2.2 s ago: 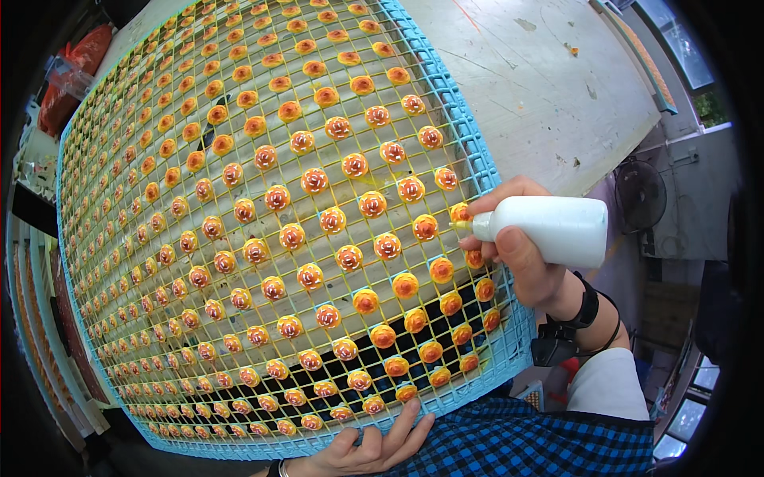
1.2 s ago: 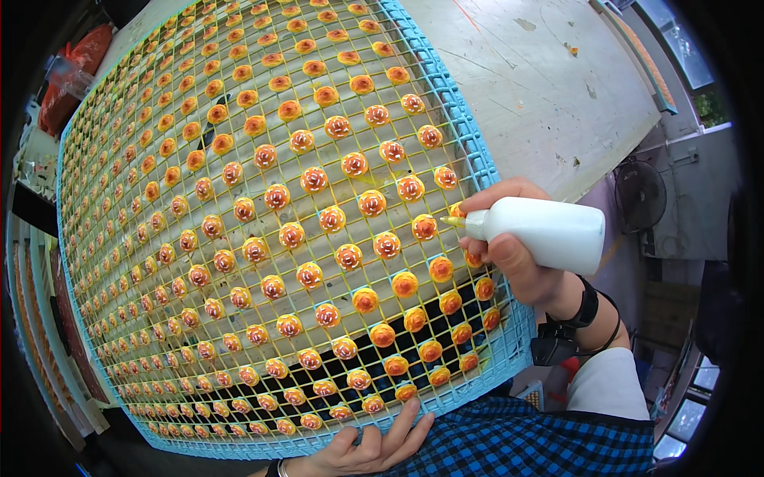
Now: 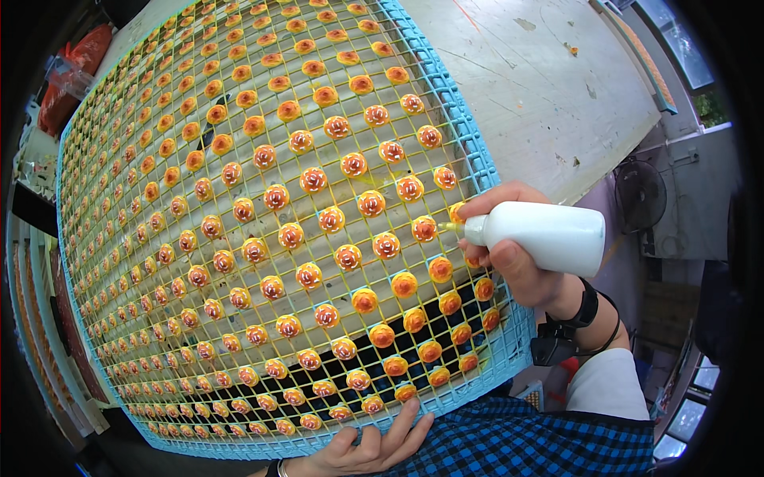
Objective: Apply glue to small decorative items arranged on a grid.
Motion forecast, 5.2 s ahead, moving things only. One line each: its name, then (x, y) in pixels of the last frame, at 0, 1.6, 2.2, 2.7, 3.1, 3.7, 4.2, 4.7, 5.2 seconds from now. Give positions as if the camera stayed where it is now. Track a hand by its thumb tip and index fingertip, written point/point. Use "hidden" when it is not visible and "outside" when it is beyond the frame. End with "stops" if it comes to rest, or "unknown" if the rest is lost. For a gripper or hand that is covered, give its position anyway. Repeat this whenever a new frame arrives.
white glue squeeze bottle: (537, 236) (543, 232) (537, 239) (541, 232) (548, 233) (558, 230) (557, 229) (561, 239) (558, 240)
right hand: (481, 251)/(474, 227) (511, 245)/(481, 212) (482, 257)/(472, 233) (490, 242)/(479, 225) (495, 239)/(486, 225) (510, 225)/(503, 211) (524, 227)/(502, 199) (530, 240)/(505, 206) (525, 244)/(503, 210)

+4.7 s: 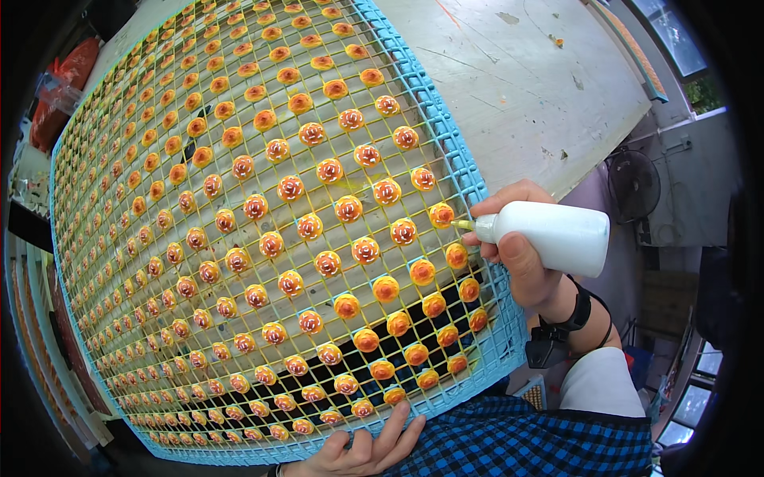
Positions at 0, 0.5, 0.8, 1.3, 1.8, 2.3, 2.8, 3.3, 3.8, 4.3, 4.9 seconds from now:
white glue squeeze bottle: (546, 236) (542, 238) (548, 239) (549, 237) (559, 233) (555, 228) (558, 228) (554, 224) (558, 227) (551, 225) (550, 225)
right hand: (511, 239)/(487, 205) (505, 243)/(485, 209) (513, 241)/(490, 212) (517, 239)/(493, 212) (514, 233)/(501, 220) (527, 227)/(498, 202) (527, 227)/(499, 198) (522, 220)/(499, 195) (534, 221)/(501, 197) (514, 222)/(495, 193) (500, 223)/(495, 206)

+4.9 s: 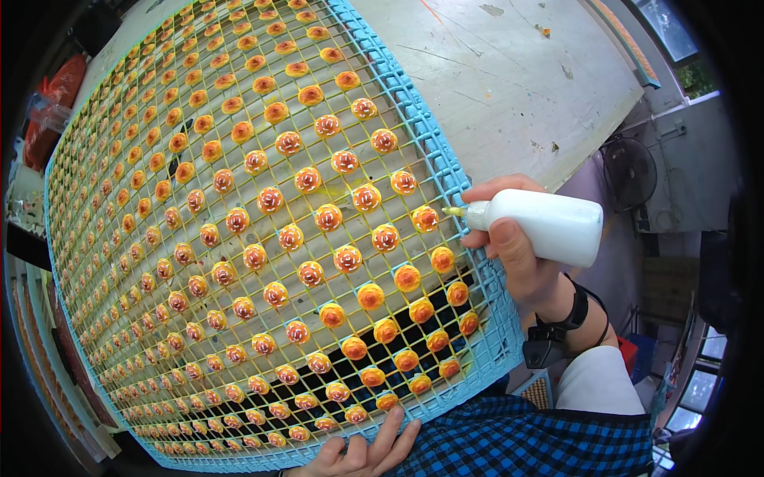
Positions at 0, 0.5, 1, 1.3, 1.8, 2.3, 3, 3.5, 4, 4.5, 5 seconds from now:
white glue squeeze bottle: (537, 224) (537, 229) (537, 228) (541, 230) (544, 228) (545, 230) (541, 235) (536, 236) (536, 235) (541, 233) (567, 300)
right hand: (484, 225)/(480, 207) (486, 234)/(476, 218) (486, 232)/(477, 212) (495, 234)/(478, 213) (507, 228)/(483, 204) (499, 234)/(482, 218) (490, 245)/(476, 217) (482, 244)/(472, 220) (486, 244)/(474, 225) (520, 238)/(479, 207) (556, 328)/(485, 268)

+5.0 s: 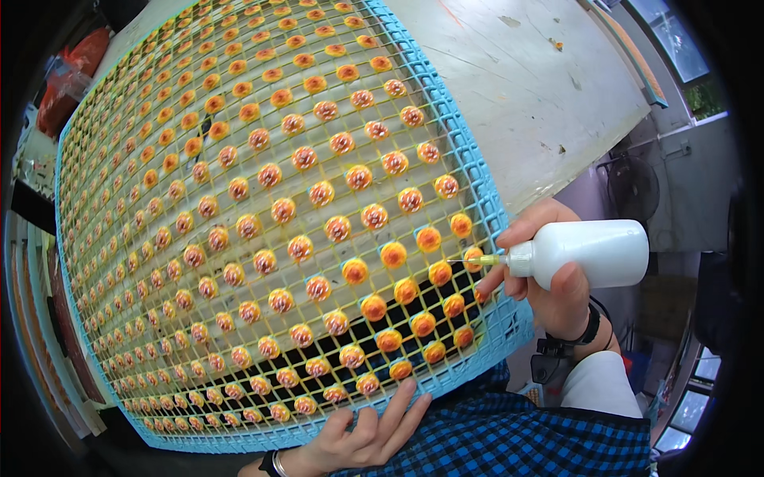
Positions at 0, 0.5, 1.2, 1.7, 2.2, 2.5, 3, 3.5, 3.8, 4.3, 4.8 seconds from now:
white glue squeeze bottle: (581, 255) (472, 254) (451, 252) (454, 254) (454, 255) (451, 258) (456, 256) (458, 257) (460, 254) (462, 253) (474, 244)
left hand: (405, 412)/(425, 390) (412, 393)/(434, 373) stops
right hand: (575, 274)/(506, 233) (404, 282)/(399, 244) (385, 282)/(387, 238) (387, 282)/(389, 244) (389, 282)/(391, 249) (387, 285)/(390, 252) (394, 283)/(397, 258) (394, 285)/(400, 264) (397, 283)/(403, 263) (398, 282)/(402, 256) (408, 267)/(410, 252)

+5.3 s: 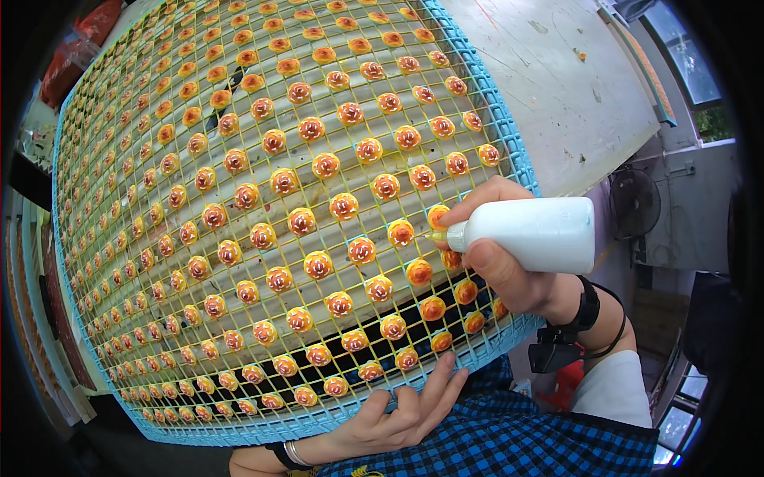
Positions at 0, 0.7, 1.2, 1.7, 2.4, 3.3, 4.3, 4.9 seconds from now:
right hand: (458, 251)/(459, 240) (452, 244)/(456, 228) (455, 250)/(458, 234) (446, 261)/(442, 229) (450, 246)/(448, 230) (456, 256)/(452, 236) (456, 248)/(452, 231) (461, 242)/(455, 234)

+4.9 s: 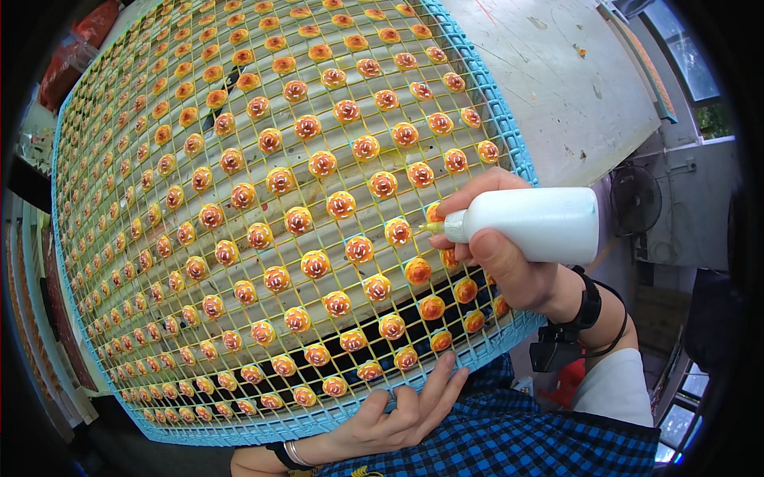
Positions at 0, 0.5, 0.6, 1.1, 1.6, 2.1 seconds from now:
right hand: (460, 240)/(453, 232) (461, 239)/(454, 231) (460, 238)/(455, 232) (461, 241)/(456, 234) (457, 253)/(455, 238) (477, 241)/(465, 229)

